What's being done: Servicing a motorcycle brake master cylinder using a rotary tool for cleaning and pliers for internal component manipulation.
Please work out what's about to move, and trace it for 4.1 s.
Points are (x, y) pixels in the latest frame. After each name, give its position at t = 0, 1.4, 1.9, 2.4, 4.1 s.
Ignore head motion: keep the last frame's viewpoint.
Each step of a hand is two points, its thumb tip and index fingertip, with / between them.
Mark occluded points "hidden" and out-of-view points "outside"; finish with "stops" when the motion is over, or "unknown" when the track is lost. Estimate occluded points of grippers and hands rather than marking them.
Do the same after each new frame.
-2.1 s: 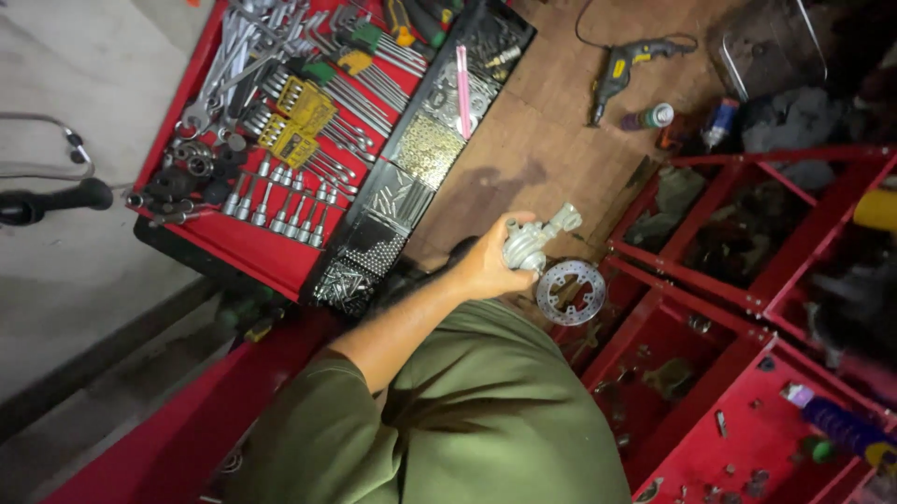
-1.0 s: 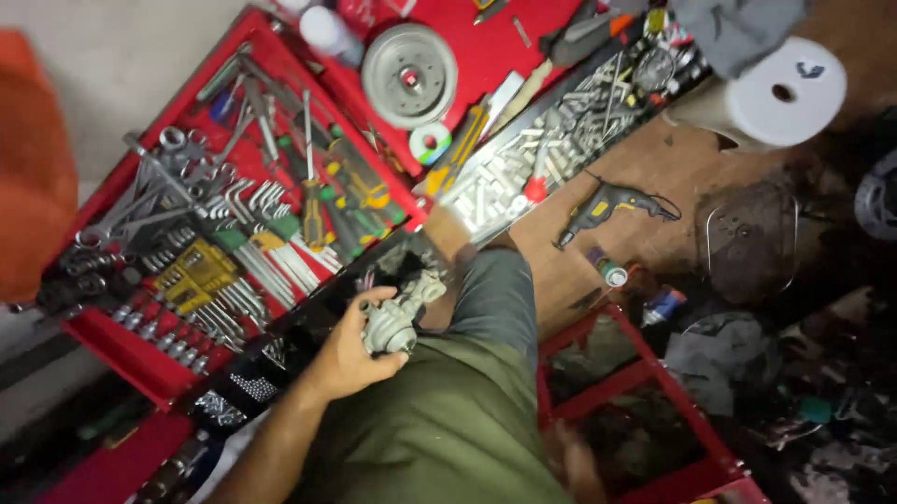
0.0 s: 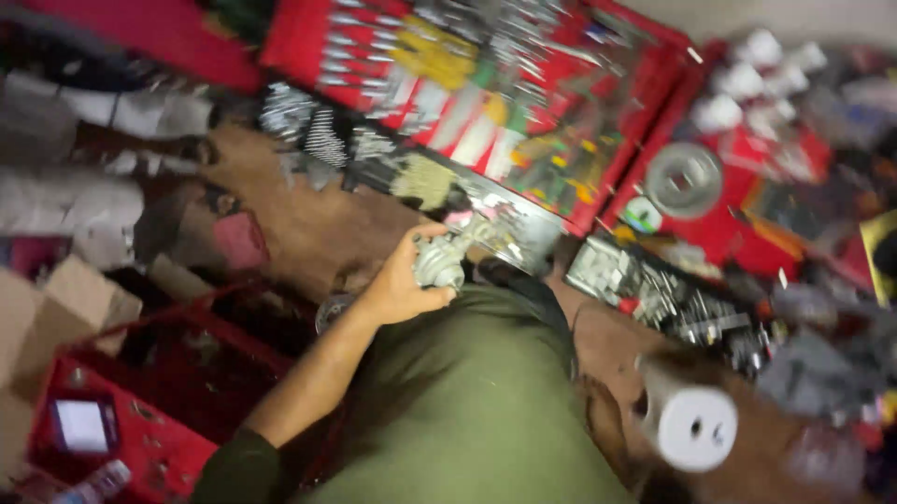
silver cast metal cylinder housing: (446, 255) (267, 468) (279, 402) (359, 288) (359, 253)
small metal retaining ring: hidden hidden hidden (384, 272) (373, 256)
left hand: (454, 293)/(446, 229) (300, 471)/(247, 463) (306, 406)/(256, 401) (378, 290)/(340, 293) (371, 261)/(371, 265)

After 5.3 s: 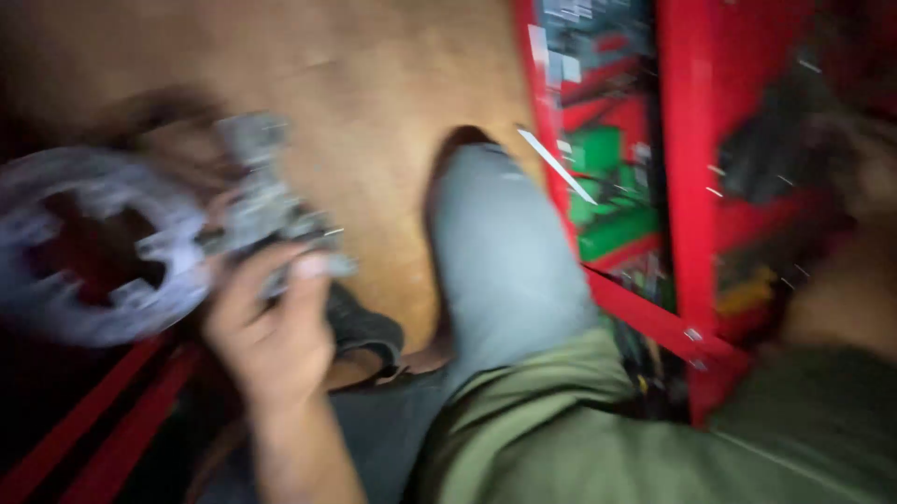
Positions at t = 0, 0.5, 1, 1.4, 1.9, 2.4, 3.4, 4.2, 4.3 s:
silver cast metal cylinder housing: (262, 203) (295, 230) (280, 233) (283, 229) (316, 217) (318, 219) (331, 221) (360, 228) (360, 229)
green-handled pliers: hidden hidden hidden (437, 293) (439, 264) (438, 262) (447, 269) (471, 275) (471, 276)
small metal retaining ring: hidden hidden (344, 266) (352, 260) (371, 246) (375, 243) (387, 250) hidden hidden
left hand: (315, 254)/(311, 250) (359, 281)/(349, 280) (339, 281)/(338, 270) (347, 270)/(348, 262) (361, 256)/(361, 248) (365, 253)/(368, 248) (382, 261)/(386, 256) (396, 274)/(403, 271) (395, 277)/(406, 274)

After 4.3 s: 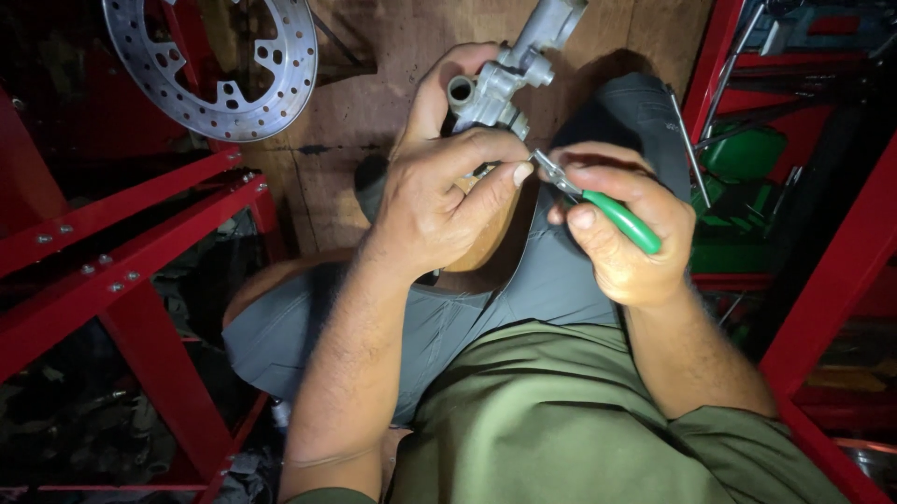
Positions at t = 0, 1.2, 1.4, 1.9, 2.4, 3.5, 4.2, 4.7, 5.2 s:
silver cast metal cylinder housing: (503, 87) (544, 117) (542, 118) (551, 126) (552, 125) (543, 109) (546, 103) (546, 98) (551, 92)
green-handled pliers: (593, 200) (618, 248) (617, 248) (616, 246) (612, 240) (604, 197) (626, 188) (628, 181) (626, 176)
left hand: (519, 158)/(526, 165) (550, 199)/(538, 188) (548, 194)/(534, 194) (533, 185)/(543, 203) (543, 189)/(546, 202) (527, 191)/(546, 155) (542, 188)/(555, 150) (536, 179)/(563, 152) (551, 174)/(566, 153)
right hand: (577, 216)/(570, 180) (638, 318)/(602, 271) (646, 315)/(605, 265) (663, 310)/(604, 261) (700, 279)/(604, 257) (568, 171)/(571, 156) (567, 186)/(584, 155) (568, 167)/(581, 153) (572, 163)/(585, 146)

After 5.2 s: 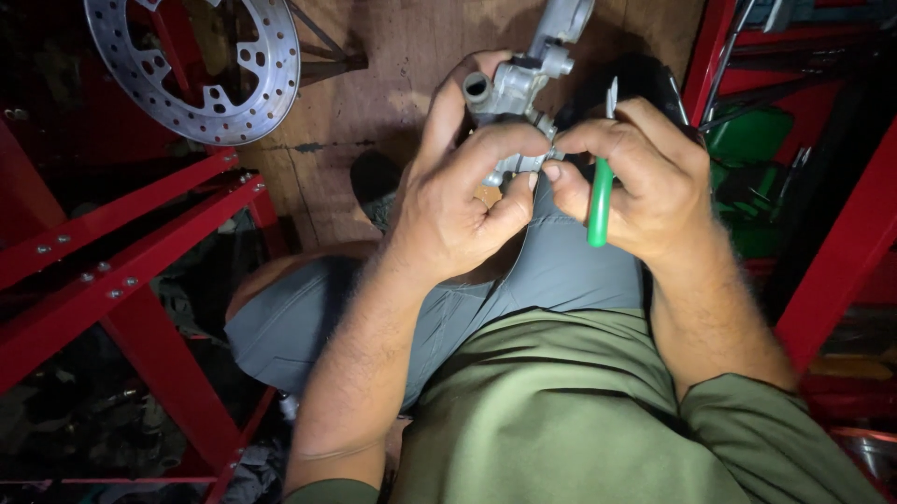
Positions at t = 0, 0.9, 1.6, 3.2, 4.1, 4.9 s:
silver cast metal cylinder housing: (520, 88) (527, 98) (503, 95) (390, 33) outside hidden
green-handled pliers: (604, 171) (615, 200) (604, 202) hidden hidden hidden
left hand: (525, 172)/(538, 150) (521, 172)/(543, 156) (519, 177)/(535, 152) outside (377, 17)/outside unknown
right hand: (548, 160)/(562, 141) (560, 167)/(574, 155) (562, 160)/(567, 157) outside unknown

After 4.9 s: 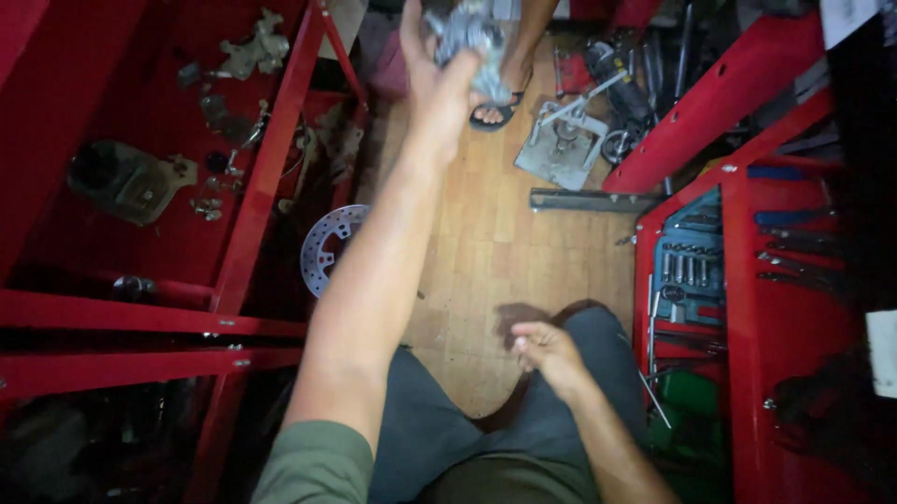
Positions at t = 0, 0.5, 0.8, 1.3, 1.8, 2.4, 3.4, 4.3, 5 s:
left hand: (478, 54)/(416, 3) outside (442, 141)/(451, 164) (287, 494)/(298, 500) outside outside outside outside outside
right hand: (518, 338)/(515, 328) (513, 335)/(510, 324) (507, 336)/(502, 324) (534, 342)/(538, 342) (528, 259)/(550, 264) (452, 297)/(411, 329) (371, 489)/(385, 463) unknown

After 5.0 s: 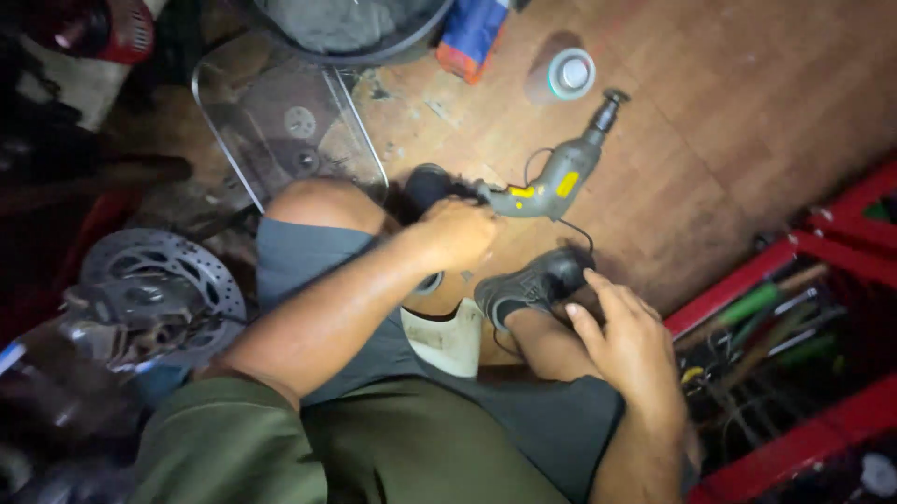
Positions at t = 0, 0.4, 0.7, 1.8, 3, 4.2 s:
gray and yellow electric drill: (556, 179) (556, 179) (556, 179) (556, 179) (556, 179) (546, 265)
small pale metal piece: hidden hidden hidden hidden (588, 335) (601, 278)
left hand: (498, 260)/(493, 243) (482, 345)/(498, 317) (362, 215)/(365, 192) (389, 102)/(392, 86) (579, 326)/(620, 303) (542, 300)/(558, 226)
right hand: (570, 312)/(582, 276) (490, 380)/(517, 339) (493, 370)/(517, 333) (536, 367)/(561, 320) (605, 338)/(602, 325) (604, 282)/(615, 276)

